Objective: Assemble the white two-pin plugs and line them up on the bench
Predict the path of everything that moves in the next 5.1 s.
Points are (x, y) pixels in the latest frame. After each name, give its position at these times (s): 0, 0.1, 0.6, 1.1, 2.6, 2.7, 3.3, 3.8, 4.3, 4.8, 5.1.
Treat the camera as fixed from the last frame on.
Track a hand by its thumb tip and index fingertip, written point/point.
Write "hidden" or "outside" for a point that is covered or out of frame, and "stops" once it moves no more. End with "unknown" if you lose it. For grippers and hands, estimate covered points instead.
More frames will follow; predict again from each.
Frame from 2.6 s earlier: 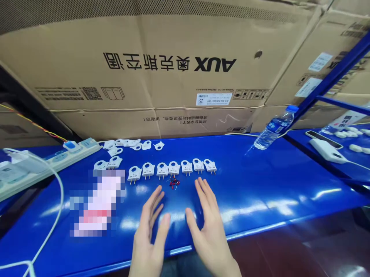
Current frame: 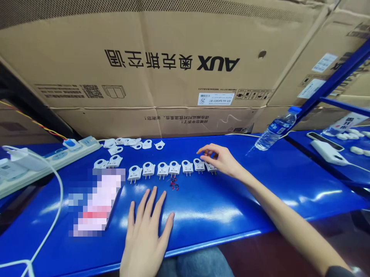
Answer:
white two-pin plug: (210, 166) (210, 166) (211, 165) (211, 166) (200, 191) (196, 193) (185, 196) (186, 196) (191, 193) (199, 184) (204, 185)
left hand: (169, 213)/(166, 191) (169, 213)/(166, 191) (169, 213)/(166, 191) (169, 213)/(166, 191) (176, 213)/(172, 199) (180, 213)/(176, 202) (184, 206)/(178, 201) (184, 208)/(179, 201) (184, 209)/(181, 197) stops
right hand: (201, 157)/(197, 156) (203, 155)/(200, 154) (209, 156)/(204, 157) (212, 161)/(208, 164) (202, 188)/(197, 190) (199, 190)/(193, 192) (185, 192)/(181, 192) (186, 191)/(181, 190) (184, 202)/(185, 186) (204, 190)/(203, 185) (207, 193)/(210, 189)

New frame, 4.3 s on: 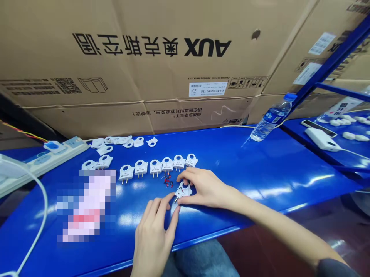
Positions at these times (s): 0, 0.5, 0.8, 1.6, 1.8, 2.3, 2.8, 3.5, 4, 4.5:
white two-pin plug: (183, 191) (192, 181) (197, 181) (204, 158) stops
white two-pin plug: (191, 161) (191, 161) (191, 161) (191, 161) (191, 161) (185, 187) (185, 193) (186, 190) (185, 186) (186, 187)
left hand: (177, 207)/(175, 195) (176, 208)/(175, 195) (175, 209)/(175, 196) (176, 209)/(175, 195) (176, 209)/(175, 195) (177, 207)/(174, 193) (178, 209)/(176, 194) (182, 212)/(187, 194) stops
right hand: (177, 200)/(177, 183) (198, 186)/(197, 181) (201, 188)/(204, 185) (206, 160)/(208, 159) (200, 161)/(198, 156) (182, 191)/(184, 191) (180, 186)/(174, 185) (180, 182)/(181, 183) (176, 186)/(176, 185) (183, 171)/(183, 174)

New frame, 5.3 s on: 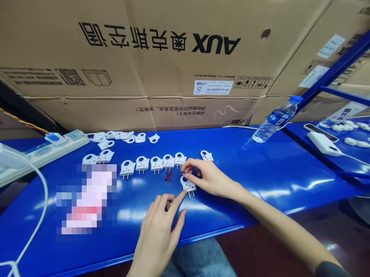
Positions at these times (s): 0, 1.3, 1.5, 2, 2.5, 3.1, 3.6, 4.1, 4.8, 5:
white two-pin plug: (188, 183) (188, 184) (188, 184) (189, 184) (190, 183) (190, 183) (193, 166) (195, 158) stops
white two-pin plug: (180, 159) (180, 159) (180, 159) (180, 159) (180, 159) (180, 159) (180, 159) (180, 159) (182, 180) (181, 186)
left hand: (183, 209)/(187, 191) (182, 209)/(188, 192) (182, 209)/(188, 192) (183, 209)/(188, 191) (184, 210)/(189, 191) (184, 209)/(189, 189) (182, 208)/(185, 189) (182, 208)/(185, 191) (176, 205)/(174, 189) (177, 205)/(175, 191)
right hand: (186, 175)/(181, 174) (188, 180)/(187, 183) (190, 180)/(189, 183) (187, 182)/(186, 184) (191, 178)/(187, 182) (191, 185)/(190, 184) (196, 170)/(197, 170) (198, 160)/(196, 157) (182, 181)/(182, 183) (178, 184)/(171, 179)

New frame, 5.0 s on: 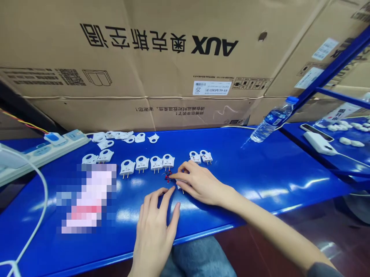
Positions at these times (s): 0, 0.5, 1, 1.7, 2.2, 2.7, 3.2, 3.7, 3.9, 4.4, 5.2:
white two-pin plug: (181, 185) (182, 183) (181, 182) (182, 181) (182, 181) (183, 180) (183, 179) (183, 177) (183, 174) (183, 170) (181, 163)
left hand: (177, 203)/(175, 189) (176, 204)/(174, 198) (173, 203)/(171, 203) (175, 202)/(173, 197) stops
right hand: (178, 183)/(170, 178) (177, 191)/(175, 186) (176, 185)/(175, 186) (182, 176)/(179, 179) (182, 176)/(178, 176) (179, 192)/(181, 177) (181, 188)/(179, 179) (181, 185)/(182, 177) (181, 181)/(181, 172) (183, 178)/(183, 177) (186, 170)/(181, 169)

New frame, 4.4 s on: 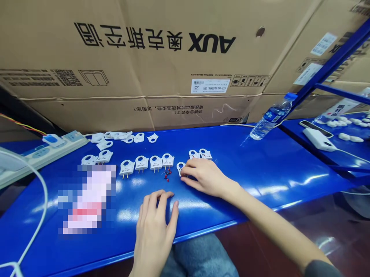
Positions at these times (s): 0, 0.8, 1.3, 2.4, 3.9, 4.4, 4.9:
white two-pin plug: (182, 169) (181, 163) (182, 156) stops
white two-pin plug: (168, 160) (168, 160) (168, 160) (168, 180) (172, 185) stops
left hand: (175, 202)/(173, 195) (175, 203)/(173, 195) (175, 203)/(173, 195) (173, 201)/(166, 184) (172, 202)/(170, 190) stops
right hand: (182, 177)/(182, 176) (186, 169)/(180, 168) (182, 175)/(170, 165) (177, 187)/(177, 186) (181, 173)/(174, 170) (181, 174)/(173, 175) (178, 174)/(172, 176)

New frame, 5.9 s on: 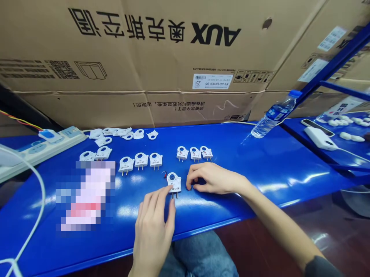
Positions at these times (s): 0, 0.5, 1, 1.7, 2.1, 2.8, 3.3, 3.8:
small red wire component: (190, 188) (177, 179) hidden hidden hidden hidden hidden hidden
right hand: (197, 186)/(191, 191) (181, 178)/(177, 180) (175, 182)/(174, 180) (178, 180)/(173, 179) (181, 191)/(179, 186) (183, 186)/(180, 184) (182, 183)/(180, 180) (182, 182)/(180, 180)

